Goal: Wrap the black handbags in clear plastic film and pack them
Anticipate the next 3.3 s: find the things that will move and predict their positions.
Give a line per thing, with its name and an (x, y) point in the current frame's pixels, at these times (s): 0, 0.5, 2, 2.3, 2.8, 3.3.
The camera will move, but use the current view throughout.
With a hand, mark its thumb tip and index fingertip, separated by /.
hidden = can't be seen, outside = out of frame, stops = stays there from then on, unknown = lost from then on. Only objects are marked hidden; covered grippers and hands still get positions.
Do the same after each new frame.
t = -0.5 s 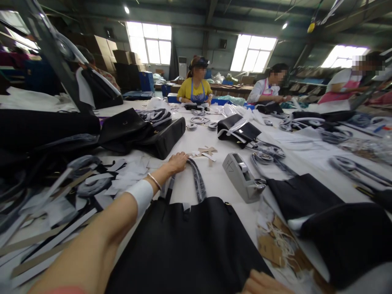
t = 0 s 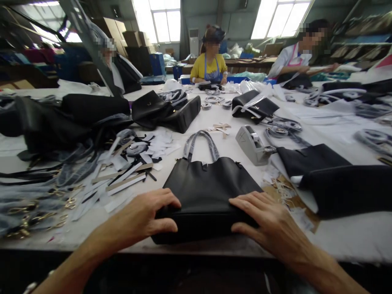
black handbag with wrapped handles: (208, 198) (200, 202) (198, 195) (199, 199) (200, 198) (202, 197)
left hand: (176, 221)/(179, 211) (158, 190)/(163, 198) (165, 172)/(162, 172) (182, 206)/(180, 194) (200, 199)/(191, 187) (203, 209)/(189, 201)
right hand: (231, 225)/(229, 204) (213, 229)/(218, 212) (194, 197)/(208, 191) (202, 184)/(209, 184) (219, 186)/(226, 184) (220, 195)/(224, 190)

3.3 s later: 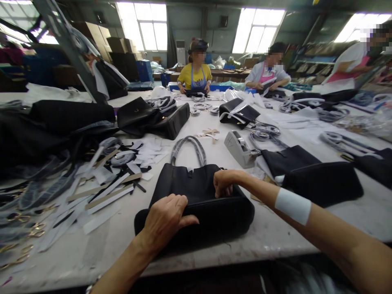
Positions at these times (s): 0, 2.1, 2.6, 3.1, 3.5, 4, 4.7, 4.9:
black handbag with wrapped handles: (195, 207) (201, 202) (201, 207) (207, 188) (203, 187) (203, 190) (203, 185) (203, 185)
left hand: (197, 220)/(182, 213) (160, 213)/(162, 205) (229, 173)/(237, 174) (228, 189)/(232, 188) (231, 187)/(229, 188) (226, 169)/(223, 162) (222, 155)/(221, 153) (222, 155)/(220, 154)
right hand: (213, 203)/(217, 197) (241, 197)/(236, 193) (244, 199)/(239, 197) (253, 193)/(249, 192) (243, 198)/(242, 192) (232, 181)/(235, 184) (222, 178)/(231, 176) (226, 177)/(230, 175)

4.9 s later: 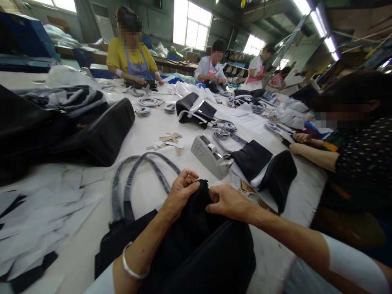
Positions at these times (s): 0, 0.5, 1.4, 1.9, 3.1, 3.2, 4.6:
black handbag with wrapped handles: (184, 249) (180, 254) (178, 241) (181, 242) (185, 222) (185, 223) (175, 271)
left hand: (201, 182)/(197, 179) (209, 201)/(217, 194) (188, 173)/(190, 172) (201, 178)/(204, 182) (184, 165)/(182, 163) (183, 167)/(181, 161) (190, 236)/(202, 228)
right hand: (210, 210)/(216, 205) (214, 199)/(211, 198) (273, 210)/(258, 200) unknown

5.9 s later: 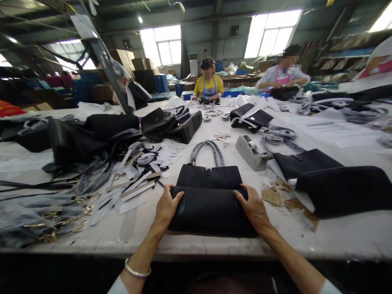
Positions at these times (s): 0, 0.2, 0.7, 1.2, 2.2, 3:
black handbag with wrapped handles: (210, 200) (208, 199) (212, 197) (209, 200) (208, 197) (206, 190)
left hand: (179, 193)/(172, 188) (181, 189)/(176, 185) (180, 189)/(177, 184) (184, 193)/(184, 183) (202, 199)/(202, 184) (198, 201)/(199, 189)
right hand: (236, 192)/(239, 186) (234, 191)/(235, 185) (190, 218)/(189, 196) (211, 202)/(208, 185) (206, 197)/(201, 183) (207, 193)/(205, 177)

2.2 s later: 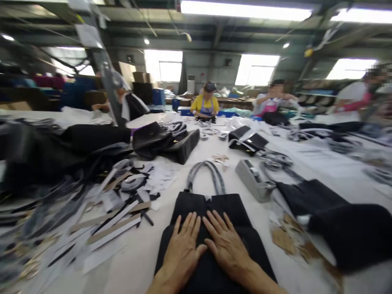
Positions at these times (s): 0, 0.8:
black handbag with wrapped handles: (211, 241) (208, 232)

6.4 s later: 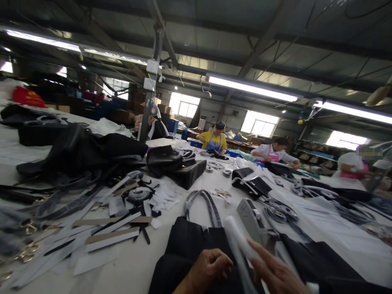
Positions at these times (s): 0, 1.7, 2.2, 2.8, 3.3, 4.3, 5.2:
white roll with clear plastic film: (242, 243) (236, 237) (241, 240) (236, 242) (290, 231) (266, 263) (261, 258)
left hand: (227, 257)/(232, 270) (202, 235)/(204, 230) (205, 234)/(205, 228) (211, 232)/(207, 231) (213, 236)/(212, 238) (201, 226)/(203, 225) (211, 237)/(211, 232)
right hand: (242, 264)/(231, 245) (293, 227)/(295, 229) (357, 233)/(364, 233) (276, 256)/(262, 247) (320, 223)/(320, 228) (264, 256)/(261, 251) (261, 250)/(256, 246)

